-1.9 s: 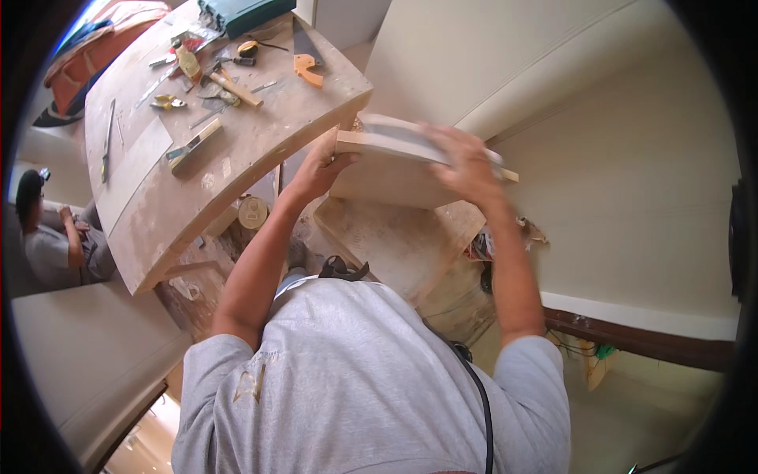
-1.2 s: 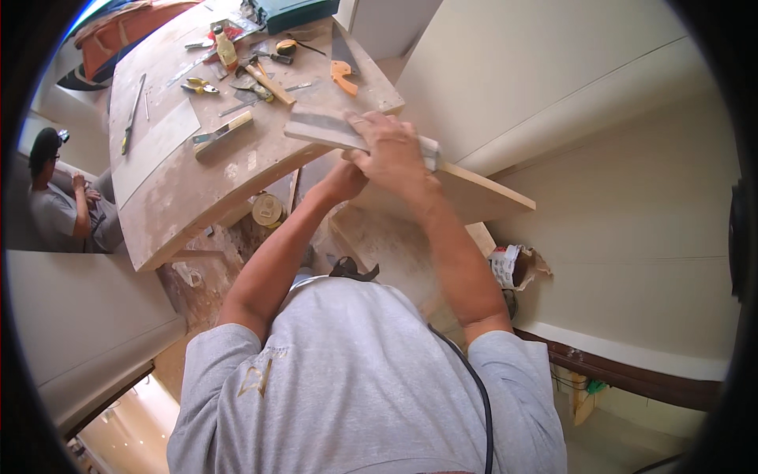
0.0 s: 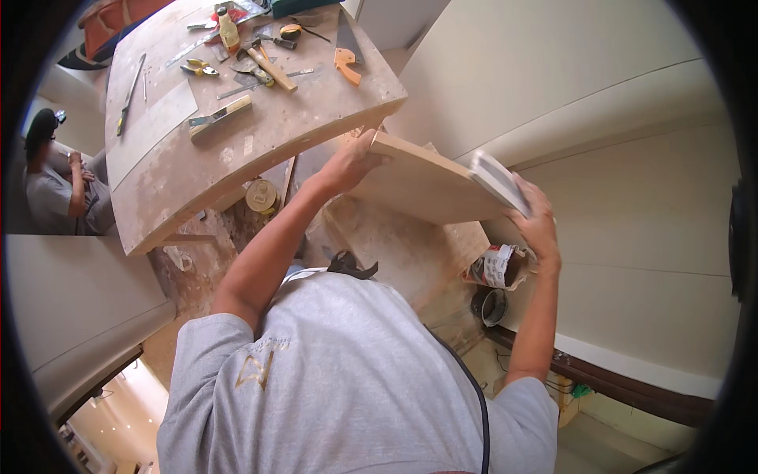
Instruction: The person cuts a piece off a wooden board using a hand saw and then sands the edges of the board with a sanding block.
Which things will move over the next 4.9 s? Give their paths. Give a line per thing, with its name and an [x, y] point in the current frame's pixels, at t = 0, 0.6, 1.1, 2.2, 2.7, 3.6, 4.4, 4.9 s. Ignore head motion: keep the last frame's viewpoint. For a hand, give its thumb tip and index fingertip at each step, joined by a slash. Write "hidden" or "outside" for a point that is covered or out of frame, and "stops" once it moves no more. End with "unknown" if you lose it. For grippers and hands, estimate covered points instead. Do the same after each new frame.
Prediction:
light wooden board: [426, 184] [459, 195] [428, 188] [410, 199] [428, 193] [410, 191] [423, 185] [451, 199]
long grey-white sanding block: [507, 187] [374, 130] [521, 200] [434, 165] [526, 205] [448, 167] [511, 193] [377, 139]
left hand: [389, 154]/[389, 140] [369, 161]/[381, 147] [381, 157]/[381, 145] [369, 152]/[376, 136] [366, 154]/[372, 141] [368, 156]/[370, 150] [375, 158]/[378, 142] [368, 161]/[376, 146]
right hand: [507, 206]/[514, 169] [368, 147]/[369, 106] [515, 215]/[525, 182] [426, 180]/[426, 140] [519, 216]/[530, 186] [440, 184]/[442, 144] [503, 209]/[515, 174] [374, 154]/[375, 114]

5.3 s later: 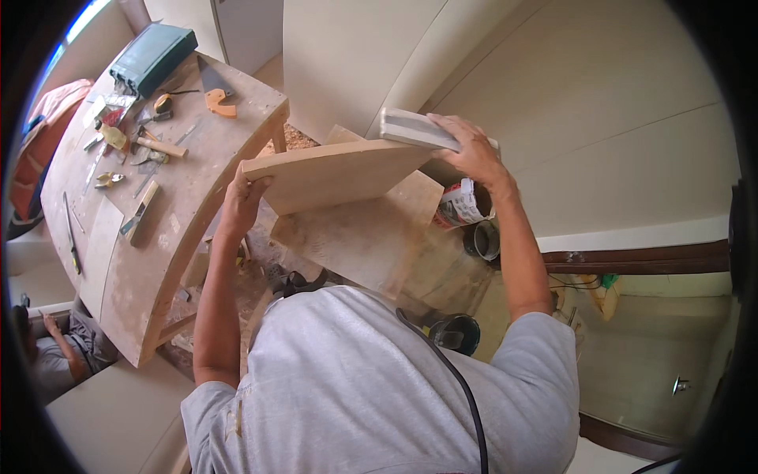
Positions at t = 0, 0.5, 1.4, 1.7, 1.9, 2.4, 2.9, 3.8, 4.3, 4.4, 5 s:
light wooden board: [338, 177] [332, 180] [336, 176] [318, 194] [332, 179] [333, 198] [333, 179] [328, 176] [358, 172] [361, 172] [347, 190]
long grey-white sanding block: [438, 133] [373, 139] [438, 139] [314, 158] [377, 140] [313, 158] [440, 138] [425, 131] [255, 167] [259, 167] [476, 208]
left hand: [269, 175]/[266, 165] [261, 174]/[260, 160] [264, 180]/[262, 169] [259, 177]/[256, 163] [259, 178]/[260, 165] [255, 178]/[255, 163] [264, 182]/[260, 169] [271, 176]/[266, 165] [258, 184]/[261, 170] [257, 183]/[258, 170] [268, 206]/[267, 192]
right hand: [436, 149]/[432, 113] [370, 159]/[355, 121] [436, 154]/[428, 116] [310, 175]/[288, 141] [377, 161]/[363, 124] [311, 176]/[291, 140] [443, 156]/[436, 118] [422, 151]/[415, 111] [244, 187]/[230, 151] [250, 186]/[235, 149] [495, 195]/[479, 188]

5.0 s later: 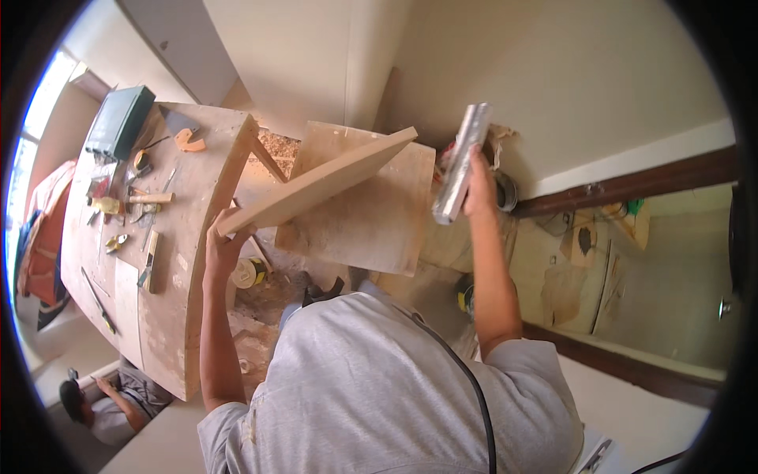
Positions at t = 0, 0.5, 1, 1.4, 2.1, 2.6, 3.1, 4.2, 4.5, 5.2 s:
light wooden board: [322, 184] [363, 251] [379, 255] [383, 229] [396, 230] [394, 229] hidden hidden [393, 230] hidden
long grey-white sanding block: [462, 162] [453, 255] [449, 289] [450, 239] [447, 230] [435, 272] [439, 266] [444, 254] [448, 235] [445, 255]
left hand: [251, 223]/[246, 210] [318, 314]/[346, 296] [380, 328]/[401, 316] [403, 292]/[419, 274] [426, 234]/[428, 211] [428, 237]/[431, 214] unknown
right hand: [477, 143]/[460, 141] [479, 243]/[460, 226] [461, 280]/[454, 271] [458, 232]/[451, 228] [451, 230]/[443, 231] [442, 265]/[438, 260] [446, 258]/[444, 251] [453, 243]/[451, 237] [453, 231]/[449, 229] [452, 244]/[449, 237]

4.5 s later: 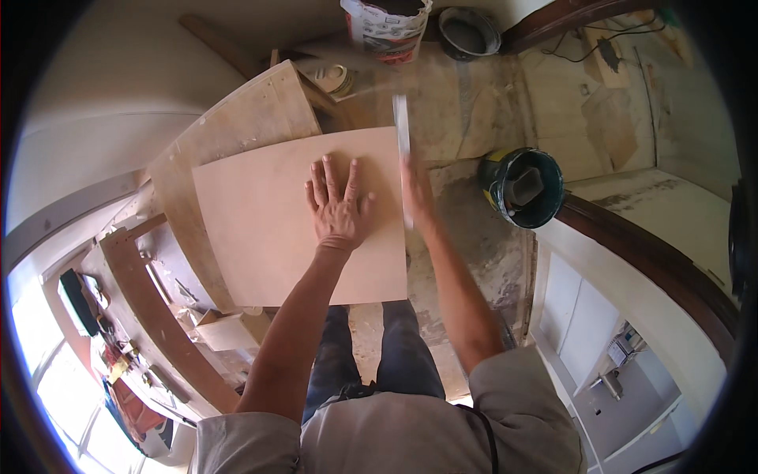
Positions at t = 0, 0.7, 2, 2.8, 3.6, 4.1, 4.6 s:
long grey-white sanding block: [404, 161] [409, 203] [400, 134] [406, 237] [410, 258] [408, 217] [405, 130]
right hand: [405, 155]/[403, 146] [408, 184]/[406, 165] [403, 131]/[396, 128] [410, 233]/[413, 212] [409, 252]/[407, 224] [409, 212]/[412, 189] [407, 134]/[398, 127]

